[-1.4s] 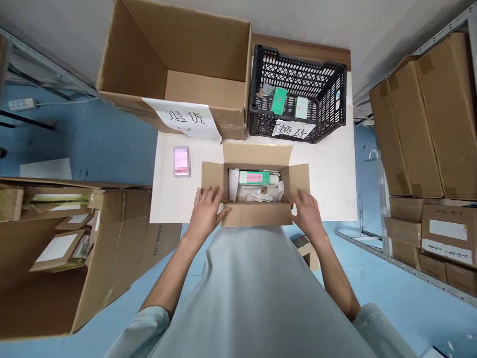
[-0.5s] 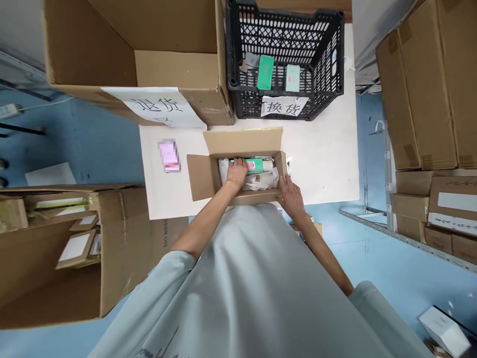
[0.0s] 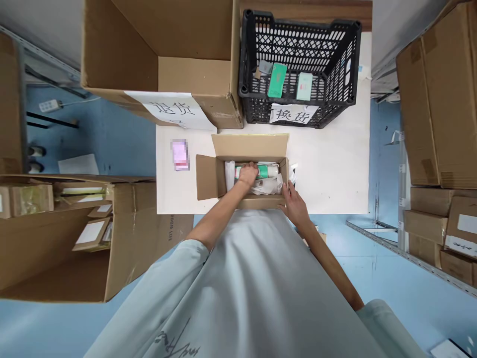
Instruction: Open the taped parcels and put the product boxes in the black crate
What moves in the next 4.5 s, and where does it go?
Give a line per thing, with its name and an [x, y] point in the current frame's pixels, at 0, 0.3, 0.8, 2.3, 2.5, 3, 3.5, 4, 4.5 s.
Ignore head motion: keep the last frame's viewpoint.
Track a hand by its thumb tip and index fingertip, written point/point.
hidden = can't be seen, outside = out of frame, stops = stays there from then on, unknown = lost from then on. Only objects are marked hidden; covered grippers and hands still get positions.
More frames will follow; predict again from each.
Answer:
open cardboard box with paper padding: [252, 177] [251, 175] [261, 171] [261, 176] stops
green and pink product box: [258, 172] [259, 172] [265, 171] [255, 156] [251, 157] [253, 160] [259, 163] stops
left hand: [254, 174]/[256, 169] [252, 175]/[255, 168] [262, 178]/[266, 167] [262, 163]/[231, 117] [255, 143]/[228, 88] [253, 130]/[241, 110] [254, 154]/[263, 154] [261, 151]/[253, 138] [260, 157]/[252, 142]
right hand: [280, 204]/[282, 184] [280, 203]/[281, 183] [288, 201]/[290, 182] [250, 184]/[276, 158] [248, 185]/[275, 156] [247, 181]/[273, 152] [273, 177]/[256, 172] [280, 178]/[286, 165] [259, 183]/[273, 164]

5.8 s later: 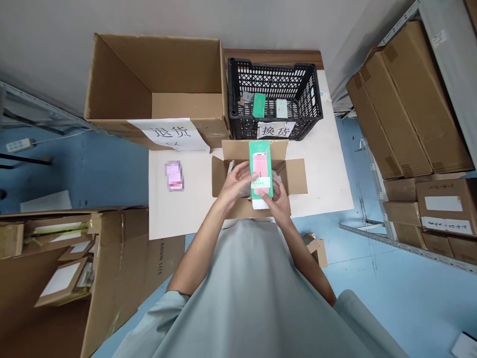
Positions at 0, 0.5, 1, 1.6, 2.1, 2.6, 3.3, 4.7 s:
open cardboard box with paper padding: [256, 183] [256, 183] [256, 183] [256, 183] [256, 183] [256, 183] [256, 183] [220, 187]
green and pink product box: [261, 172] [249, 167] [257, 164] [266, 160] [277, 157] [284, 122] [290, 101] [295, 105]
left hand: [257, 173]/[251, 162] [261, 172]/[256, 169] [268, 166]/[263, 168] [285, 162]/[268, 158] [285, 152]/[279, 154] [291, 116]/[277, 115] [295, 110]/[296, 102] [187, 199]/[182, 201]
right hand: [260, 190]/[268, 177] [258, 192]/[262, 175] [279, 186]/[273, 173] [276, 178]/[281, 162] [297, 165]/[281, 168] [303, 123]/[294, 120] [293, 107]/[291, 101] [257, 188]/[254, 183]

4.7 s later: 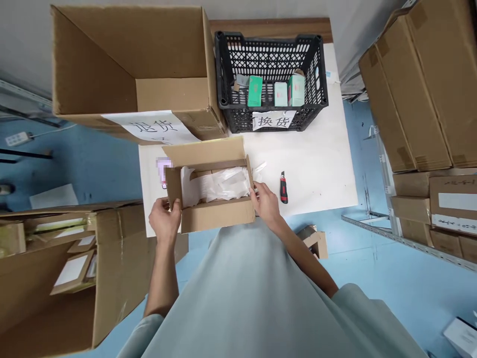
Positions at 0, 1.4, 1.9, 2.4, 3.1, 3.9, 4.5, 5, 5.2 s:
open cardboard box with paper padding: [212, 186] [213, 185] [207, 187] [217, 187] [301, 232] outside hidden hidden hidden
white paper scrap: [259, 171] [233, 164] [209, 181] hidden hidden hidden hidden hidden hidden
left hand: [177, 200]/[171, 203] [175, 190]/[174, 192] [168, 196]/[175, 193] [186, 201]/[184, 191] [270, 233]/[270, 208] outside [345, 310]/[341, 304] [278, 262]/[276, 251] [245, 259]/[248, 249]
right hand: [251, 189]/[249, 183] [246, 161]/[246, 163] [219, 178]/[220, 166] [244, 197]/[248, 190] [323, 275]/[326, 261] outside [354, 318]/[352, 307] [319, 259]/[320, 248] [289, 244]/[292, 232]

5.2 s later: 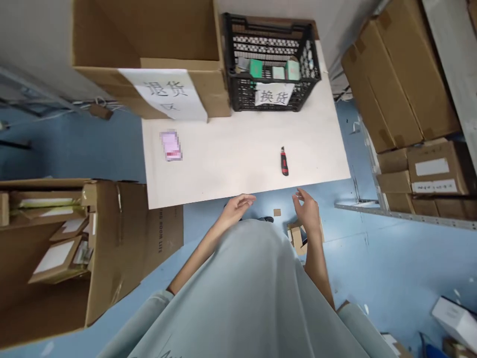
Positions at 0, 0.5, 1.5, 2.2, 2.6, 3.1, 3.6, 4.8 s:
left hand: [255, 202]/[256, 200] [180, 181]/[185, 179] [194, 171]/[193, 175] [174, 188]/[179, 192] [120, 230]/[134, 226] [6, 323]/[39, 305] outside outside
right hand: [294, 195]/[294, 189] [228, 172]/[230, 167] [244, 158]/[243, 158] [230, 165]/[229, 165] [162, 189]/[163, 187] [56, 254]/[68, 246] outside outside

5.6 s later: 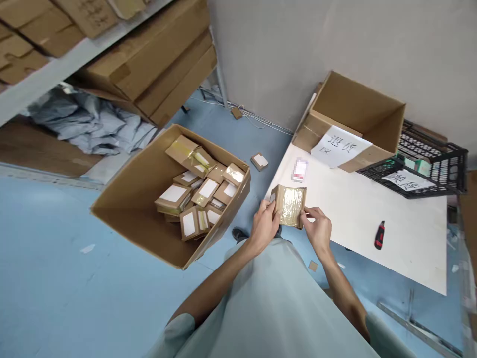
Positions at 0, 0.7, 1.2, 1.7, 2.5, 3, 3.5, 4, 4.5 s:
small taped cardboard parcel: [288, 206] [317, 203] [320, 205] [333, 213] stops
long taped cardboard parcel: [191, 156] [191, 156] [191, 156] [191, 156] [184, 153] [182, 165] [174, 167] [269, 185] [331, 199]
left hand: [279, 211]/[281, 206] [314, 219]/[315, 217] [291, 203]/[292, 201] [208, 189]/[210, 191] [190, 158]/[191, 154] [167, 159]/[167, 162] [125, 158]/[125, 159] [243, 180]/[238, 177] [335, 217]/[328, 218]
right hand: [302, 208]/[298, 209] [340, 217]/[335, 222] [312, 200]/[316, 192] [229, 185]/[230, 179] [214, 170]/[214, 170] [211, 173]/[213, 175] [205, 177]/[214, 178] [303, 176]/[301, 179] [347, 177]/[340, 176]

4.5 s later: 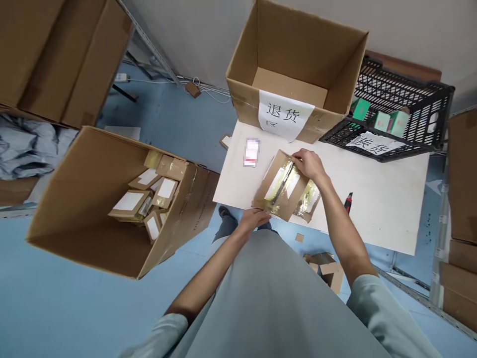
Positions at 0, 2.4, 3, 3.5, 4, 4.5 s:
long taped cardboard parcel: [282, 186] [307, 184] stops
small taped parcel with white labels: [154, 226] [141, 226] [183, 190] [277, 186] [300, 181] [299, 182]
left hand: [274, 212]/[269, 213] [139, 226]/[131, 223] [172, 198]/[182, 168] [271, 198]/[275, 177] [295, 192]/[291, 173] [292, 194]/[288, 180]
right hand: [294, 157]/[289, 157] [131, 215]/[133, 214] [187, 199]/[200, 185] [280, 205]/[282, 190] [309, 204]/[306, 185] [310, 211]/[322, 199]

